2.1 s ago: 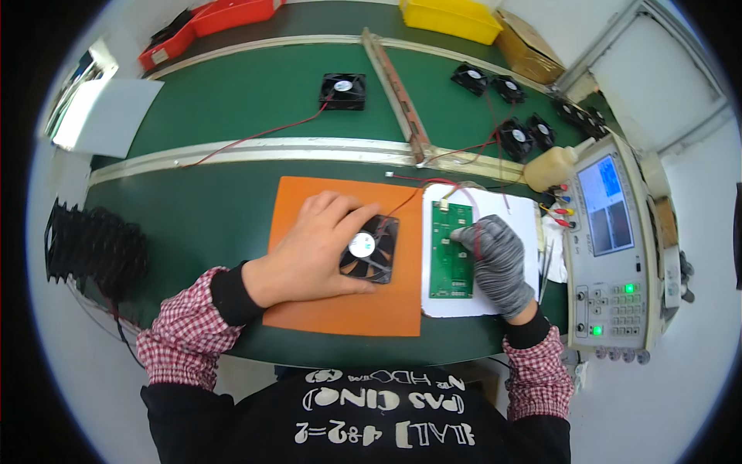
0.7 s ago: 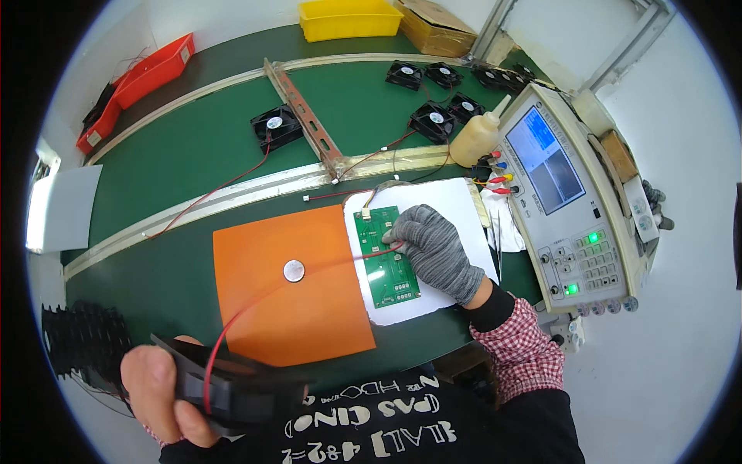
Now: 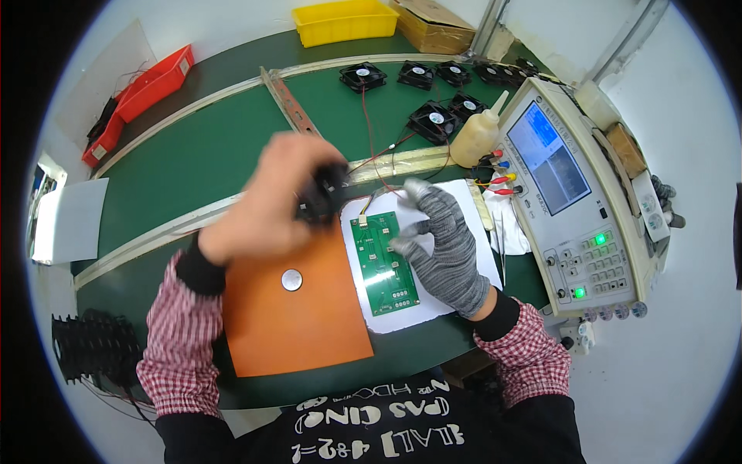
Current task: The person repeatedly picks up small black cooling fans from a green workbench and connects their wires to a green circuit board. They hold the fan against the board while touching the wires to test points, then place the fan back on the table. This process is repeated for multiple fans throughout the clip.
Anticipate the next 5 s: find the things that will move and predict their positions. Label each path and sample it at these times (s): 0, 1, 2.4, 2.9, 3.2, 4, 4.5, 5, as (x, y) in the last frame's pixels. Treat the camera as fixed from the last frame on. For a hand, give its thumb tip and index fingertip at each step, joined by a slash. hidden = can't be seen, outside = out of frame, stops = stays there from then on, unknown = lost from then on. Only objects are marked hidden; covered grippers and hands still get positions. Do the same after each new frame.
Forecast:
black cooling fan: (322, 191) (258, 320) (299, 288) (301, 288) (301, 290) (174, 383) (225, 431) (144, 384)
left hand: (310, 213)/(336, 163) (249, 330)/(260, 279) (314, 327)/(294, 251) (313, 326)/(293, 252) (314, 327)/(293, 252) (229, 426)/(200, 367) (181, 427)/(178, 389) (170, 408)/(208, 420)
right hand: (393, 243)/(403, 195) (361, 332)/(335, 250) (394, 249)/(381, 240) (394, 251)/(388, 240) (393, 256)/(389, 244) stops

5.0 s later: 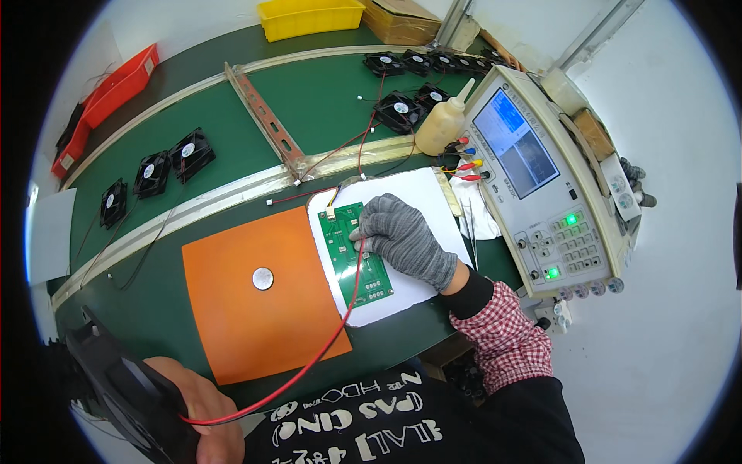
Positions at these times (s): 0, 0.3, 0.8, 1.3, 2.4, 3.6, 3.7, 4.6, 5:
black cooling fan: (128, 389) (196, 338) (233, 339) (143, 387) (309, 207) (404, 58) stops
black cooling fan: (191, 154) (191, 154) (191, 154) (191, 154) (191, 154) (191, 154) (191, 154) (266, 255) (207, 247)
left hand: (157, 415)/(196, 424) (214, 360)/(161, 278) (251, 362)/(214, 295) (141, 385)/(183, 376) (311, 251)/(307, 160) (305, 181)/(306, 166) (306, 185)/(302, 172) (308, 269)/(265, 207) (182, 215)/(193, 215)
right hand: (361, 248)/(357, 236) (365, 247)/(367, 238) (361, 246)/(363, 238) (360, 248)/(356, 236) (365, 247)/(364, 235) (462, 202)/(457, 178) (467, 203)/(463, 182) (340, 298)/(330, 216) (370, 228)/(365, 221)

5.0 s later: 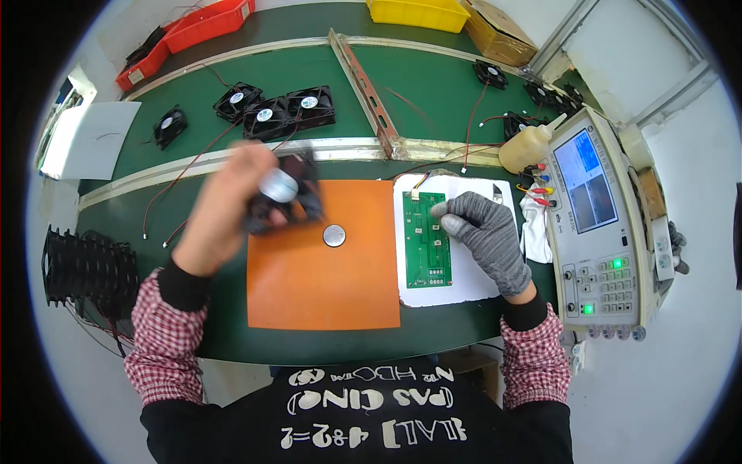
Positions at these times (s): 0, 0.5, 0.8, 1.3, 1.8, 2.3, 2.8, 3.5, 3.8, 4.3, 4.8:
black cooling fan: (284, 191) (336, 247) (332, 246) (219, 360) (454, 84) (479, 61) stops
black cooling fan: (310, 107) (310, 107) (310, 107) (310, 107) (377, 151) (459, 213) (329, 240) (349, 254) (294, 381) (223, 343) (492, 67)
black cooling fan: (267, 118) (267, 118) (267, 118) (267, 118) (267, 118) (267, 118) (267, 118) (267, 118) (267, 118) (267, 118) (348, 110)
left hand: (268, 151)/(275, 156) (345, 289)/(352, 211) (345, 284)/(350, 208) (262, 407)/(259, 335) (408, 129)/(401, 38) (463, 275)/(485, 173) (323, 224)/(320, 207) (354, 293)/(362, 217) (307, 400)/(279, 406) (277, 406)/(324, 325) (364, 128)/(365, 99)
right hand: (446, 220)/(443, 213) (445, 229)/(437, 214) (441, 232)/(430, 221) (437, 234)/(433, 225) (449, 226)/(447, 218) (438, 287)/(423, 254) (443, 228)/(443, 219) (435, 234)/(439, 228) (428, 237)/(434, 227) (429, 237)/(435, 228) (441, 225)/(446, 217)

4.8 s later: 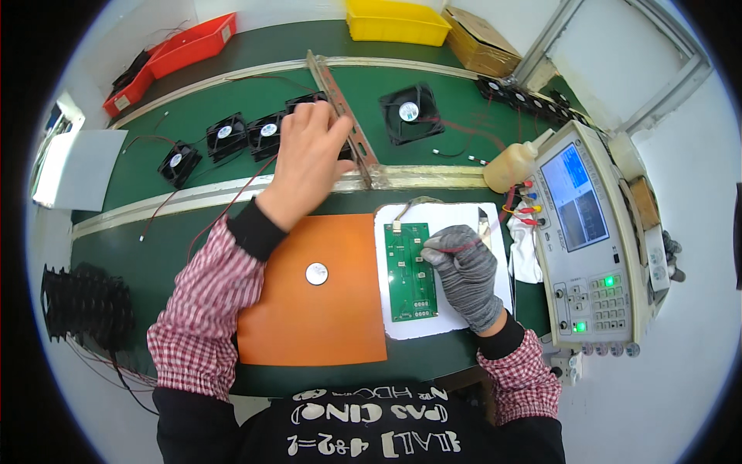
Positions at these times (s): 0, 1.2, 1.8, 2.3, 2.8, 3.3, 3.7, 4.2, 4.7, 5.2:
black cooling fan: (330, 142) (310, 268) (223, 388) (277, 368) (471, 93) stops
black cooling fan: (306, 103) (306, 103) (306, 103) (306, 103) (320, 117) (262, 211) (327, 271) (330, 288) (213, 382) (459, 187)
left hand: (347, 160)/(346, 131) (325, 303)/(316, 227) (274, 435)/(289, 405) (290, 367)/(250, 338) (332, 132)/(313, 86) (266, 227)/(281, 179) (331, 310)/(334, 233) (331, 315)/(337, 262) (254, 447)/(317, 410) (424, 265)/(435, 156)
right hand: (426, 254)/(430, 246) (425, 263)/(419, 256) (421, 265)/(419, 254) (419, 264)/(418, 256) (422, 254)/(431, 236) (434, 258)/(425, 241) (431, 256)/(431, 245) (418, 263)/(423, 254) (418, 265)/(420, 252) (421, 259)/(429, 251)

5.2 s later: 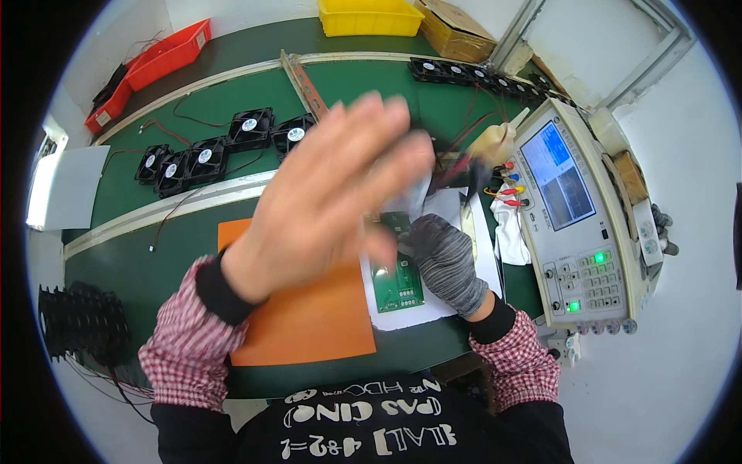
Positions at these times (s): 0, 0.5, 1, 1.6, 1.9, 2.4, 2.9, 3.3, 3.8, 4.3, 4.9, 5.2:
black cooling fan: (427, 168) (472, 93) (472, 93) (472, 93) (472, 93) (472, 93) hidden hidden hidden hidden hidden hidden
black cooling fan: (296, 136) (388, 245) (208, 180) (300, 272) (247, 431) (197, 424) (386, 106) (426, 71) stops
black cooling fan: (250, 129) (250, 129) (250, 129) (250, 129) (250, 129) (250, 129) (313, 159) (342, 174) (203, 179) (300, 270) (256, 430) (193, 419)
left hand: (397, 253)/(398, 139) (367, 279)/(407, 248) (208, 227)/(228, 196) (312, 307)/(302, 230) (238, 397)/(174, 382) (211, 398)/(247, 374) (368, 158)/(342, 68) (335, 202)/(358, 151) (211, 220)/(225, 189) (306, 299)/(293, 224) (226, 420)/(181, 393) (213, 461)/(285, 451)
right hand: (401, 248)/(408, 239) (403, 251)/(419, 204) (408, 242)/(405, 235) (400, 251)/(400, 243) (399, 254)/(398, 243) (397, 254)/(399, 244) (397, 248)/(401, 240) (408, 239)/(422, 206) (410, 247)/(407, 236) (401, 251)/(403, 244) (396, 255)/(400, 243) (394, 255)/(396, 244)

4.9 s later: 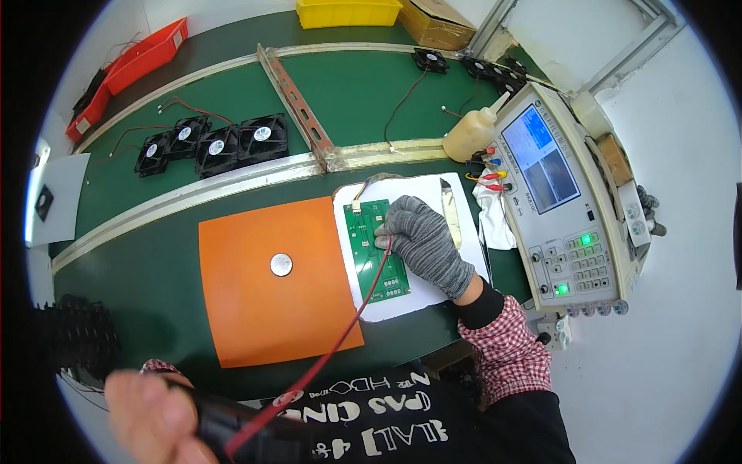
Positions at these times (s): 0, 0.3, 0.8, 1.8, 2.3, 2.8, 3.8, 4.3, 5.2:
black cooling fan: (243, 429) (176, 418) (332, 218) (399, 60) stops
black cooling fan: (263, 138) (263, 138) (240, 165) (212, 204) (283, 262) (248, 444) (391, 62) stops
black cooling fan: (218, 151) (218, 151) (218, 151) (218, 151) (218, 151) (218, 151) (275, 134) (290, 250) (287, 261)
left hand: (217, 421)/(170, 395) (205, 463)/(277, 450) (334, 243)/(286, 108) (204, 225)/(228, 196) (288, 293)/(281, 217) (229, 435)/(216, 418) (294, 149)/(281, 121) (257, 276)/(261, 280) (300, 302)/(290, 224)
right hand: (381, 245)/(384, 233) (379, 245)/(380, 234) (379, 243)/(387, 232) (398, 232)/(396, 221) (382, 243)/(383, 233) (377, 247)/(378, 236) (386, 229)/(394, 215) (386, 254)/(373, 233) (381, 242)/(382, 233)

